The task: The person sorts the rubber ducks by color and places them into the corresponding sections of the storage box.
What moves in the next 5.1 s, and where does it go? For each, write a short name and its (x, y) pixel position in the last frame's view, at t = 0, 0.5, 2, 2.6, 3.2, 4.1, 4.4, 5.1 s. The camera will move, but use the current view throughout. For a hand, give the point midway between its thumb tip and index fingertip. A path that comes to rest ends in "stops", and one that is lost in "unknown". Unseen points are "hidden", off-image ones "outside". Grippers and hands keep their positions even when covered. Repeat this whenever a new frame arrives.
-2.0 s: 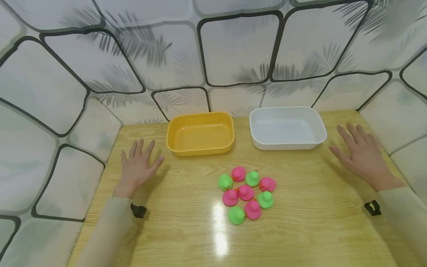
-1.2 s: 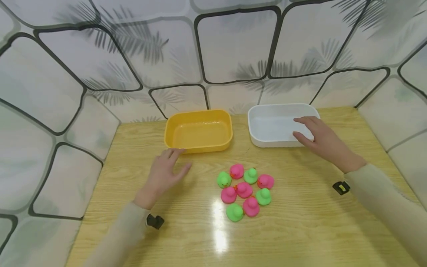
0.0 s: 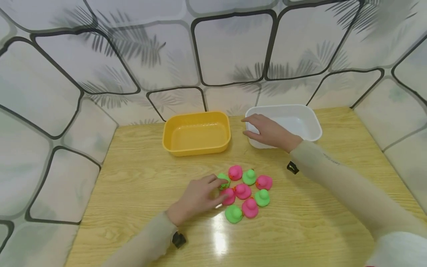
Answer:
pink rubber duck: (229, 196) (229, 196) (228, 196) (217, 182) (210, 159) (195, 141) (193, 141) (192, 137)
left hand: (228, 190) (229, 193) (227, 193) (217, 179) (208, 157) (194, 139) (193, 139) (192, 135)
right hand: (244, 128) (233, 129) unknown

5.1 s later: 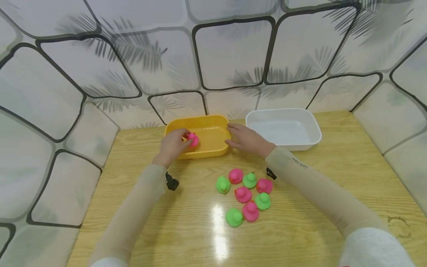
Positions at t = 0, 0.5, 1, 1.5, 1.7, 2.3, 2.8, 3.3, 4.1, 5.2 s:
pink rubber duck: (251, 212) (251, 212) (251, 212) (251, 212) (251, 212) (251, 212) (251, 212) (252, 213) (239, 185) (206, 149)
left hand: (192, 138) (192, 137) (192, 136) (209, 158) (222, 173) (243, 200) (250, 209) (251, 210) (239, 182) (204, 145)

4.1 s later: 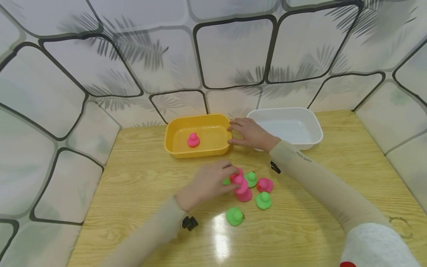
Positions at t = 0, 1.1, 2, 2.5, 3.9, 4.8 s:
pink rubber duck: (240, 184) (207, 148) (183, 139) (179, 141) hidden (178, 145)
left hand: (239, 181) (205, 144) (181, 136) (178, 137) (194, 155) (216, 164)

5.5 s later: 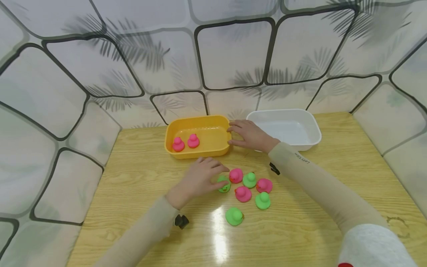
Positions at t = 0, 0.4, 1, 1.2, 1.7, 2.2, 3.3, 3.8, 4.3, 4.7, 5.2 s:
pink rubber duck: (243, 194) (243, 194) (243, 194) (243, 194) (244, 193) (240, 187) (227, 169) (221, 162) (216, 155) (214, 149) (211, 142)
left hand: (229, 177) (237, 186) (242, 192) (243, 193) (242, 190) (238, 184) (225, 167) (219, 160) (215, 152) (212, 148) (208, 140)

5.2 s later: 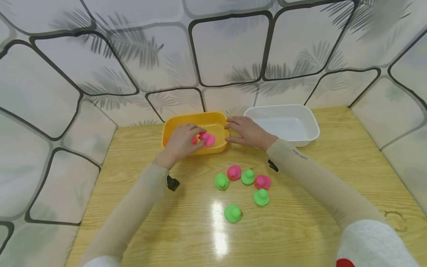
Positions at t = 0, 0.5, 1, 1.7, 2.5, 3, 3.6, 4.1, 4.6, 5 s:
pink rubber duck: (234, 173) (234, 173) (234, 173) (234, 173) (234, 173) (234, 173) (234, 173) (235, 173) (233, 169) (228, 161)
left hand: (206, 138) (205, 133) (206, 133) (208, 137) (221, 152) (231, 164) (238, 173) (237, 174) (235, 169) (229, 161)

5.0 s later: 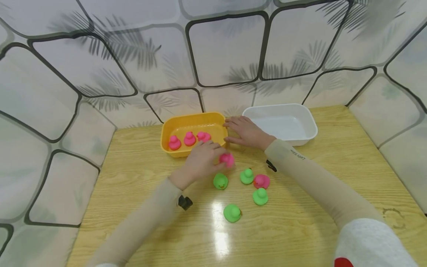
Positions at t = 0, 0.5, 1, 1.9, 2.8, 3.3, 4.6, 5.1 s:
pink rubber duck: (227, 160) (218, 146) (203, 133) (183, 127) (183, 131) stops
left hand: (228, 160) (218, 146) (203, 133) (185, 126) (183, 128) (194, 135) (251, 178) (261, 181)

